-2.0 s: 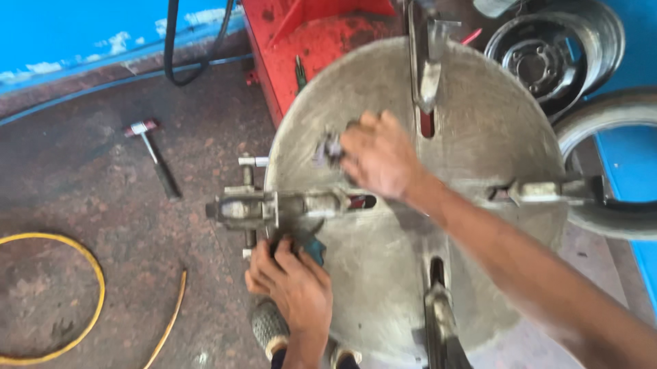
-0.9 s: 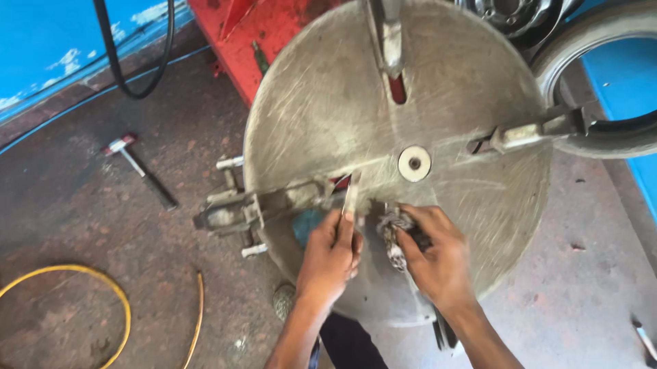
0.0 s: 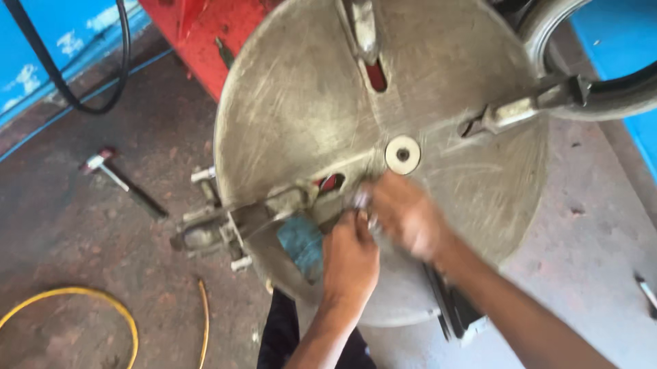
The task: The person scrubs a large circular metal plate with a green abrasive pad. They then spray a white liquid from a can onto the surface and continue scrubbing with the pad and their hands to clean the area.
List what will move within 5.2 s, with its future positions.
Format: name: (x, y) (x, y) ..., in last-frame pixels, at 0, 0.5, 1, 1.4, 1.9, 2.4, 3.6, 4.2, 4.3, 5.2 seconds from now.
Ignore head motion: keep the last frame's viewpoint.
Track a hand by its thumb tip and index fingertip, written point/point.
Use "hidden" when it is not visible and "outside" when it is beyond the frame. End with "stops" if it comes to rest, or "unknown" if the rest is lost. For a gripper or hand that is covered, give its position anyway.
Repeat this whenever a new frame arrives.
green abrasive pad: (301, 244) (301, 244) (301, 244) (250, 248) (248, 251) (252, 254) (253, 249) (251, 249) (251, 245) (290, 224)
dirty crumpled rag: (364, 200) (369, 186) (381, 241) stops
yellow-handled scraper knife: (334, 220) (352, 209) (372, 198) (358, 147) (322, 159) (312, 162) (315, 176) hidden hidden hidden
left hand: (360, 209)/(363, 216) (365, 228)/(354, 191) (365, 208)/(386, 220) (318, 232)/(317, 208) (323, 244)/(318, 221) (322, 247)/(317, 224) (318, 247)/(313, 222) (314, 247)/(308, 219) (314, 245)/(309, 218) (225, 41)/(214, 46)
right hand: (377, 184)/(375, 176) (393, 190)/(379, 170) (386, 202)/(389, 176) (363, 154)/(360, 134) (333, 175)/(314, 164) (324, 180)/(305, 169) (302, 173)/(290, 165) (330, 138)/(329, 139) (324, 134)/(318, 133) (323, 49)/(312, 40)

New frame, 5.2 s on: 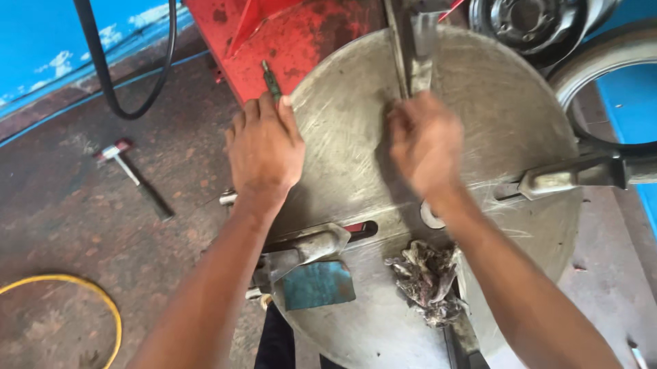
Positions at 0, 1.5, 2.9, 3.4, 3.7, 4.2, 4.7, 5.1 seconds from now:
green abrasive pad: (318, 285) (318, 285) (318, 285) (318, 285) (307, 289) (360, 183) (343, 96) (355, 132)
dirty crumpled rag: (427, 282) (427, 282) (427, 282) (346, 153) (272, 50) stops
yellow-handled scraper knife: hidden hidden (349, 257) (277, 231) (268, 185) (262, 63) (299, 78) (299, 78)
left hand: (284, 105)/(270, 104) (268, 105)/(261, 93) (344, 291)/(346, 264) (275, 263)/(267, 230) (261, 211)/(244, 177) (249, 88)/(249, 67) (275, 114)/(269, 101) (352, 258)/(340, 220)
right hand: (380, 129)/(371, 119) (333, 89)/(329, 87) (371, 254)/(375, 228) (360, 189)/(360, 148) (317, 300)/(319, 259) (347, 220)/(362, 184) (319, 148)/(356, 99) (333, 182)/(366, 127)

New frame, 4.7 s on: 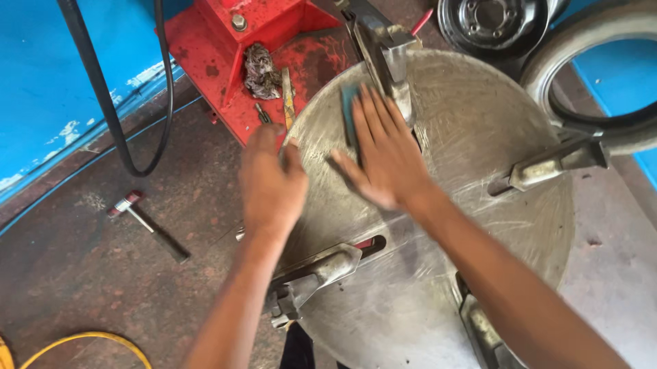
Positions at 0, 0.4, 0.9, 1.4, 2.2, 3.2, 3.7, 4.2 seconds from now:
green abrasive pad: (351, 111) (368, 144) (374, 110) (398, 182) (359, 197) (354, 229) (310, 215) (313, 143)
left hand: (290, 141)/(281, 128) (392, 268)/(373, 233) (383, 280)/(354, 252) (380, 280)/(351, 253) (377, 285)/(344, 265) (371, 293)/(342, 271) (369, 296)/(338, 271) (374, 297)/(344, 272)
right hand: (338, 166)/(365, 112) (357, 196)/(378, 137) (362, 173)/(388, 104) (383, 224)/(404, 152) (367, 238)/(367, 172) (377, 262)/(341, 256) (348, 234)/(329, 213) (331, 210)/(306, 183)

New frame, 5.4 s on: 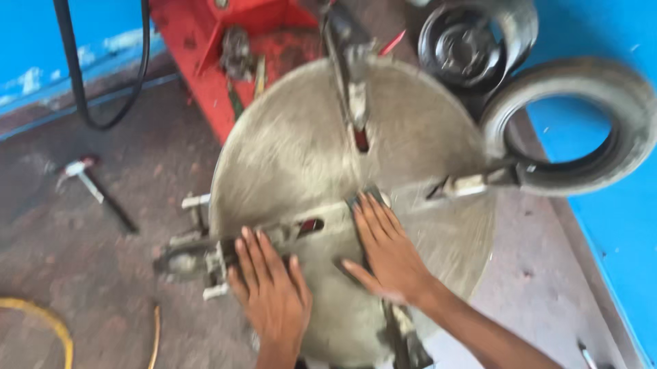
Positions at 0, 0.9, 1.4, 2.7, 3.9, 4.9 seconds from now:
green abrasive pad: (366, 199) (436, 109) (425, 117) (408, 74) (381, 178) (430, 201)
left hand: (299, 255)/(264, 230) (349, 187)/(321, 156) (345, 180)/(323, 149) (346, 133)/(334, 102) (343, 132)/(336, 101) (339, 137)/(328, 105)
right hand: (341, 245)/(359, 188) (393, 165)/(421, 122) (392, 145)/(434, 118) (371, 110)/(391, 85) (343, 214)/(384, 180) (359, 227)/(400, 207)

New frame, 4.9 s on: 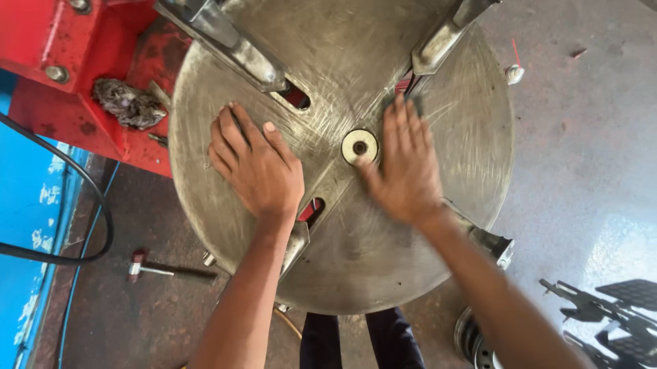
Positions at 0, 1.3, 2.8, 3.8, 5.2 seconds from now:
green abrasive pad: (403, 103) (410, 310) hidden hidden (446, 280)
spray can with red straw: (512, 75) (512, 75) (535, 40) outside outside
left hand: (269, 128)/(234, 109) (383, 320)/(367, 286) (482, 79)/(479, 56) (521, 171)/(498, 150) (446, 294)/(433, 263)
right hand: (359, 180)/(380, 132) (429, 349)/(411, 310) (505, 54)/(521, 40) (620, 161)/(649, 112) (609, 209)/(622, 181)

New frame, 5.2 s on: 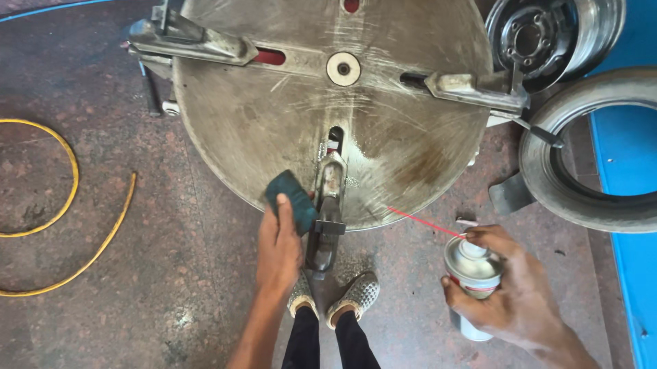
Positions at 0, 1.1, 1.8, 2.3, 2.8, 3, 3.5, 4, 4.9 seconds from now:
green abrasive pad: (293, 200) (286, 174) (264, 110) (347, 78) (360, 24) (360, 4) outside outside (427, 26)
spray can with red straw: (473, 285) (460, 200) (444, 160) (498, 142) (475, 11) outside outside outside (577, 33)
left hand: (281, 194)/(300, 189) (285, 175)/(273, 159) (257, 110)/(256, 114) (337, 75)/(334, 65) (350, 19)/(343, 16) (351, 1)/outside outside outside (424, 14)/(427, 6)
right hand: (447, 279)/(478, 235) (423, 210)/(436, 156) (414, 180)/(450, 121) (469, 132)/(534, 82) (444, 11)/outside outside outside (492, 62)/(569, 23) (527, 78)/(610, 50)

